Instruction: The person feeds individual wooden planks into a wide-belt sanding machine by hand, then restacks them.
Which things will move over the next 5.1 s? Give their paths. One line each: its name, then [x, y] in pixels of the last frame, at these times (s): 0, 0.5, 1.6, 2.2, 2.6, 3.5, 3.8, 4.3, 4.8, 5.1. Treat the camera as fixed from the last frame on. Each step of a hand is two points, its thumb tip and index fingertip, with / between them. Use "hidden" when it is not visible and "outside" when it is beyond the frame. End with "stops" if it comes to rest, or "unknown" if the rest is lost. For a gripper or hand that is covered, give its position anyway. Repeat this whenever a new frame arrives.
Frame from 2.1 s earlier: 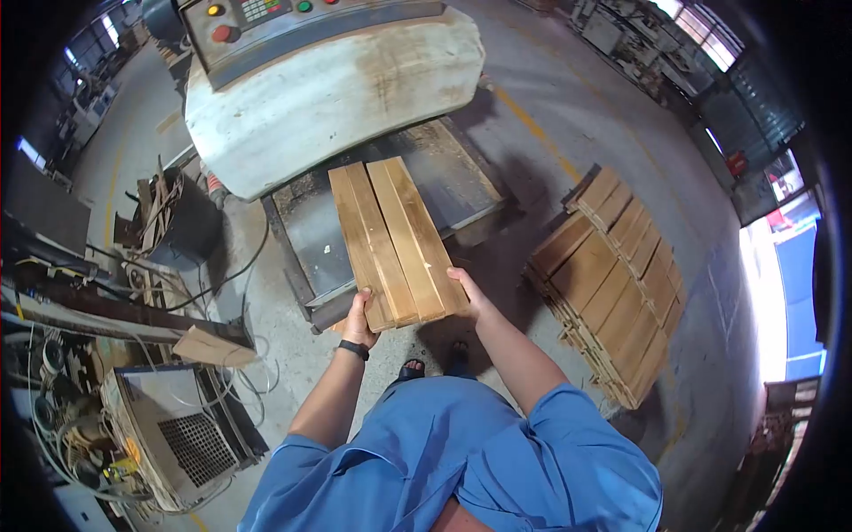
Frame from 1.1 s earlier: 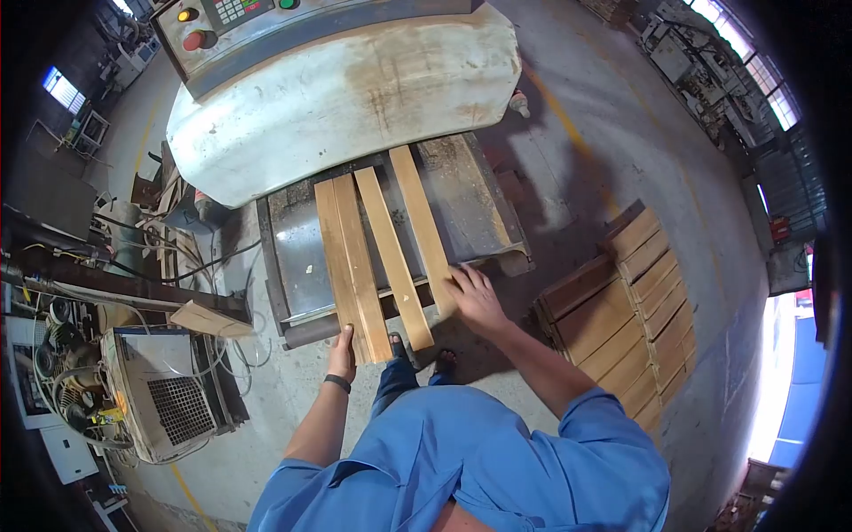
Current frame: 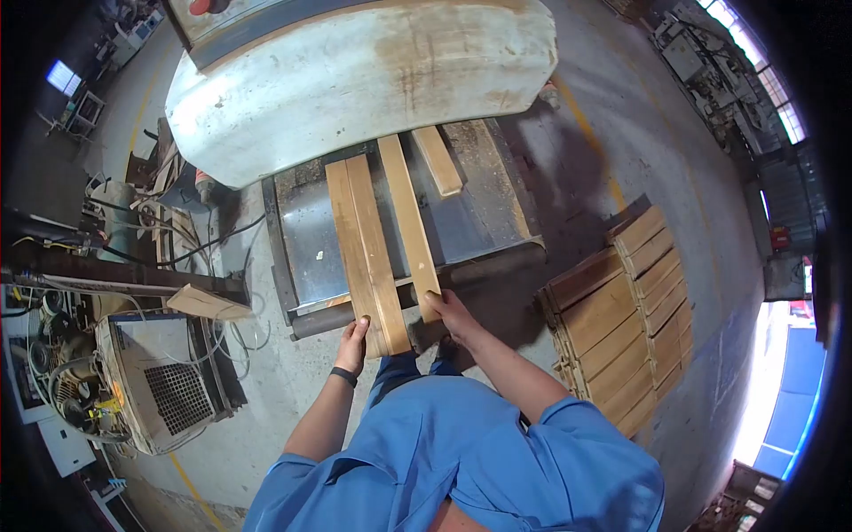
light wooden plank: [410, 223] [409, 199] [388, 158] [382, 154] [382, 154] [382, 154] hidden hidden hidden hidden
light wooden plank: [377, 253] [375, 251] [374, 247] [374, 250] [378, 256] [378, 260] [383, 265] [395, 257] [434, 232] [440, 237]
light wooden plank: [353, 258] [351, 257] [351, 252] [351, 255] [354, 263] [344, 276] [345, 275] [317, 282] [318, 282] [327, 279]
left hand: [363, 318]/[371, 318] [363, 319]/[370, 318] [364, 319]/[371, 321] [370, 314]/[369, 318] [381, 329]/[378, 332] [367, 332]/[354, 318] [361, 332]/[353, 319] [329, 341]/[346, 319] [324, 335]/[350, 319] [320, 334]/[348, 322]
right hand: [422, 303]/[427, 294] [439, 269]/[436, 228] [417, 187]/[415, 143] [393, 233]/[413, 207] [399, 337]/[410, 316] [413, 342]/[419, 302] [415, 330]/[421, 308] [441, 313]/[422, 312] [468, 313]/[481, 275] [476, 296]/[485, 279]

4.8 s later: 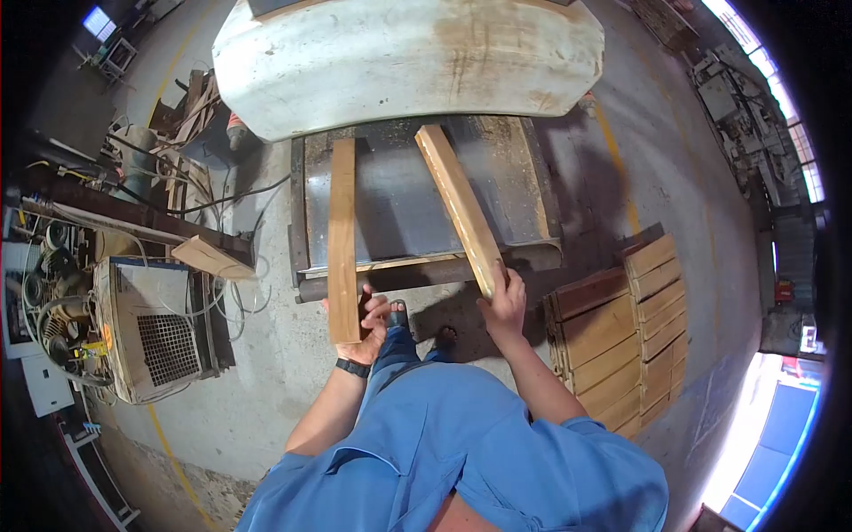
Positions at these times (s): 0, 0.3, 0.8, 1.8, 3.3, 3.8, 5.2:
light wooden plank: [462, 213] [465, 220] [467, 234] [462, 189] [433, 129] [436, 125] hidden
light wooden plank: [342, 239] [349, 241] [374, 252] [382, 201] [367, 135] [371, 125] hidden
left hand: [336, 296]/[366, 284] [330, 296]/[361, 289] [374, 309]/[376, 303] [384, 292]/[390, 248] [364, 162]/[364, 135] [424, 187]/[430, 165] outside
right hand: [481, 300]/[500, 264] [490, 285]/[501, 270] [486, 301]/[482, 296] [473, 265]/[470, 232] [441, 152]/[441, 122] [462, 201]/[465, 185] outside

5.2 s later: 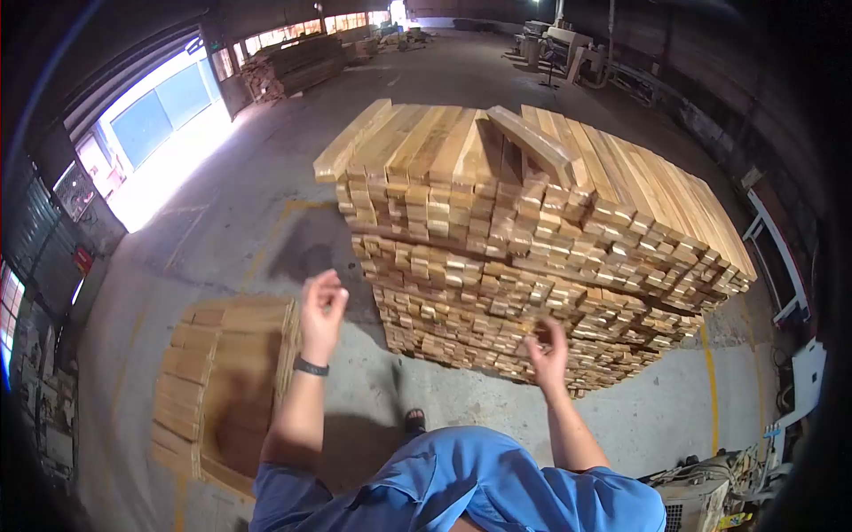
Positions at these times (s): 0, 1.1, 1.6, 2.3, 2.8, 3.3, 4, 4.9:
light wooden plank: [351, 137] [364, 130] [369, 148] [348, 238] [223, 510] hidden outside outside
wooden plank with saw marks: [530, 141] [470, 153] [472, 162] [464, 207] [270, 388] outside outside outside
left hand: [344, 294]/[333, 276] [370, 206]/[359, 168] [363, 185]/[373, 185] [329, 308]/[377, 291] [282, 530]/[277, 505] outside outside outside
right hand: [526, 341]/[541, 320] [467, 219]/[499, 183] [459, 202]/[466, 199] [487, 267]/[468, 269] [350, 399]/[323, 425] outside outside outside

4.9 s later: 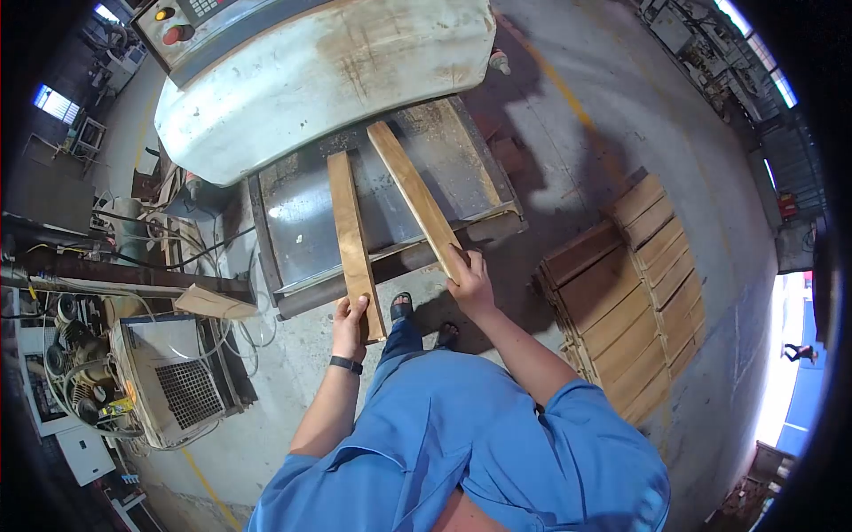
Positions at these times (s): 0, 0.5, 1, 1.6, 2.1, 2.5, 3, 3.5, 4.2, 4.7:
light wooden plank: [351, 243] [330, 234] [305, 233] [337, 217] [332, 207] [323, 174] [326, 153] [350, 136] hidden hidden
wooden plank with saw marks: [418, 198] [418, 200] [396, 170] [385, 133] [385, 133] [385, 133] [385, 133] [385, 133] hidden hidden
left hand: [362, 297]/[361, 292] [328, 283]/[354, 273] [300, 284]/[315, 275] [348, 274]/[331, 260] [370, 312]/[358, 259] [338, 225]/[337, 207] [343, 199]/[337, 178] [349, 167]/[345, 151] [496, 450]/[518, 449] outside
right hand: [450, 281]/[454, 246] [441, 262]/[437, 265] [421, 243]/[421, 210] [372, 249]/[365, 237] [465, 276]/[460, 267] [496, 303]/[492, 296] [488, 298]/[484, 290] [535, 381]/[559, 370] outside outside

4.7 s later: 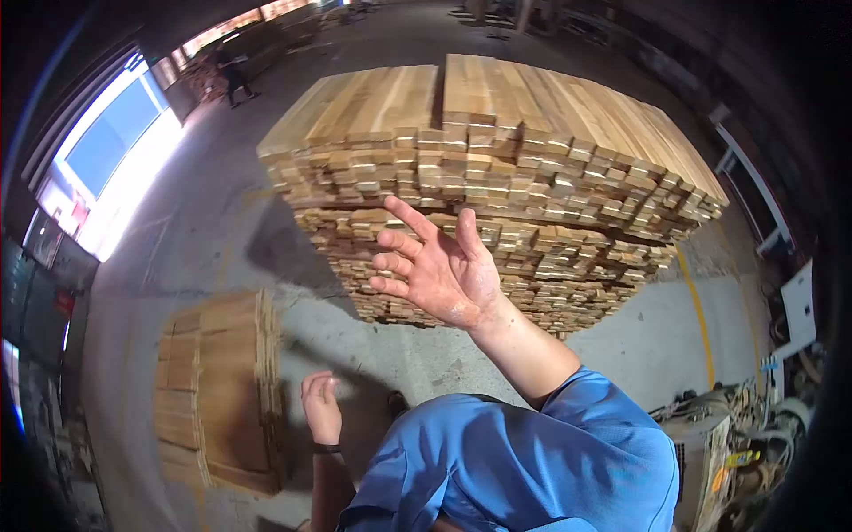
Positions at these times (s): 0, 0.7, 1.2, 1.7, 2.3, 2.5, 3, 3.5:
bunch of four wooden planks: [493, 93] [493, 93] [493, 93] [494, 86] [492, 85] [491, 84] [495, 102] [496, 125]
left hand: [330, 382]/[334, 384] [367, 207]/[366, 190] [465, 148]/[463, 129] [477, 116]/[468, 93] [472, 109]/[460, 93] [478, 117]/[461, 91] [481, 148]/[464, 110] [441, 128]/[470, 138]
right hand: [475, 205]/[389, 200] [391, 175]/[325, 101] [556, 138]/[503, 59] [538, 135]/[535, 109] [520, 127]/[532, 101] [509, 133]/[531, 103] [519, 161]/[543, 127] [568, 161]/[551, 168]

